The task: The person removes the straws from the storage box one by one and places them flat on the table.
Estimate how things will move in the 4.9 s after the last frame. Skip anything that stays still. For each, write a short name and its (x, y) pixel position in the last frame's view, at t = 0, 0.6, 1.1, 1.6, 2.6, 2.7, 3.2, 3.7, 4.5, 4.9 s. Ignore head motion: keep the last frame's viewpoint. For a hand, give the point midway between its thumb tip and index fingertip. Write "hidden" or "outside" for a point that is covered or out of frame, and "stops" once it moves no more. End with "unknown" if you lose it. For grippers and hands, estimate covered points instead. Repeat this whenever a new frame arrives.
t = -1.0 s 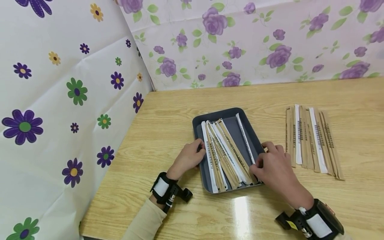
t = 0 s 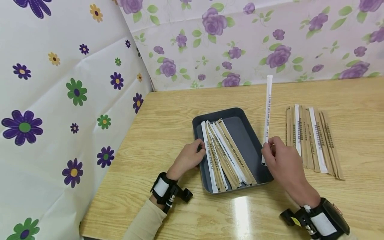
white paper-wrapped straw: (267, 120) (275, 119) (279, 120) (279, 126) (279, 134) (279, 136) (282, 137) (286, 136) (295, 132) (295, 132)
right hand: (262, 145) (271, 143) (274, 142) (276, 146) (276, 153) stops

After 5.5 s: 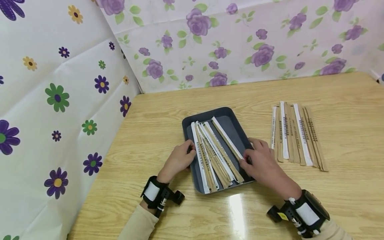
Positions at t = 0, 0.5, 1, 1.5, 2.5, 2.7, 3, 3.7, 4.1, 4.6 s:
pair of white and brown wrapped straws: (230, 141) (233, 126) (238, 123) (242, 122) (248, 121) (250, 120) (254, 123) (268, 132) (271, 133) (267, 133)
right hand: (240, 162) (242, 150) (246, 147) (248, 145) (253, 143) (255, 142) (257, 142) (270, 146) (269, 151) (264, 144)

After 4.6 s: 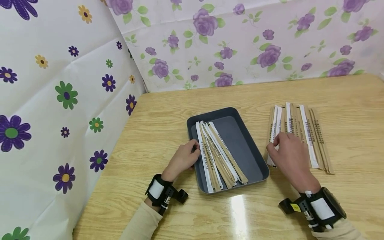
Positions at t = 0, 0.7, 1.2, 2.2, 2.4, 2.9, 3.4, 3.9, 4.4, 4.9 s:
brown paper-wrapped straw: (230, 153) (230, 153) (229, 149) (249, 128) (250, 126) (257, 122) (265, 123) (266, 126) (267, 129) (269, 132)
right hand: (269, 145) (243, 159) (239, 171) (252, 148) (253, 147) (258, 144) (263, 143) (262, 144) (262, 147) (266, 148)

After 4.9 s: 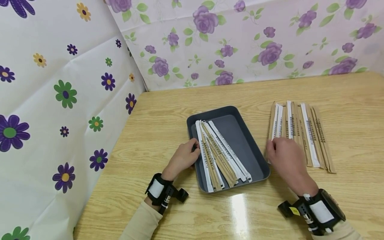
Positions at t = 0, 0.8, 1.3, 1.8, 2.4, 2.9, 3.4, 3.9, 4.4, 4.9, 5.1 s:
white paper-wrapped straw: (229, 149) (229, 149) (229, 149) (230, 146) (234, 146) (237, 145) (247, 133) (254, 131) stops
right hand: (267, 147) (250, 152) (239, 168) (238, 163) (240, 170) (240, 164) (247, 153) (253, 151) stops

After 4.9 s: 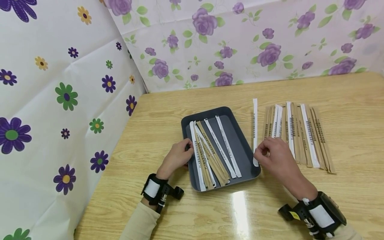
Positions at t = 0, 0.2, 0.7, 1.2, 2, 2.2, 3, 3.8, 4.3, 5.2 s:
white paper-wrapped straw: (256, 133) (255, 132) (257, 133) (274, 136) (256, 126) stops
white paper-wrapped straw: (229, 147) (229, 147) (229, 147) (229, 147) (229, 147) (224, 148) (222, 121) (252, 108) (265, 117) (273, 126)
right hand: (255, 152) (255, 152) (259, 152) (274, 156) (244, 152) (238, 154) (231, 137) (254, 120) (263, 121) (270, 134)

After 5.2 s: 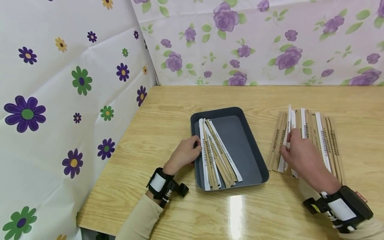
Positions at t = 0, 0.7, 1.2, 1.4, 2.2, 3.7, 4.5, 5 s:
white paper-wrapped straw: (289, 135) (291, 135) (278, 130) stops
white paper-wrapped straw: (226, 150) (226, 150) (226, 150) (225, 149) (225, 146) (253, 132) (272, 134) (280, 136)
right hand: (282, 142) (284, 149) (237, 149) (229, 154) (226, 153) (253, 140) (269, 142) (275, 146)

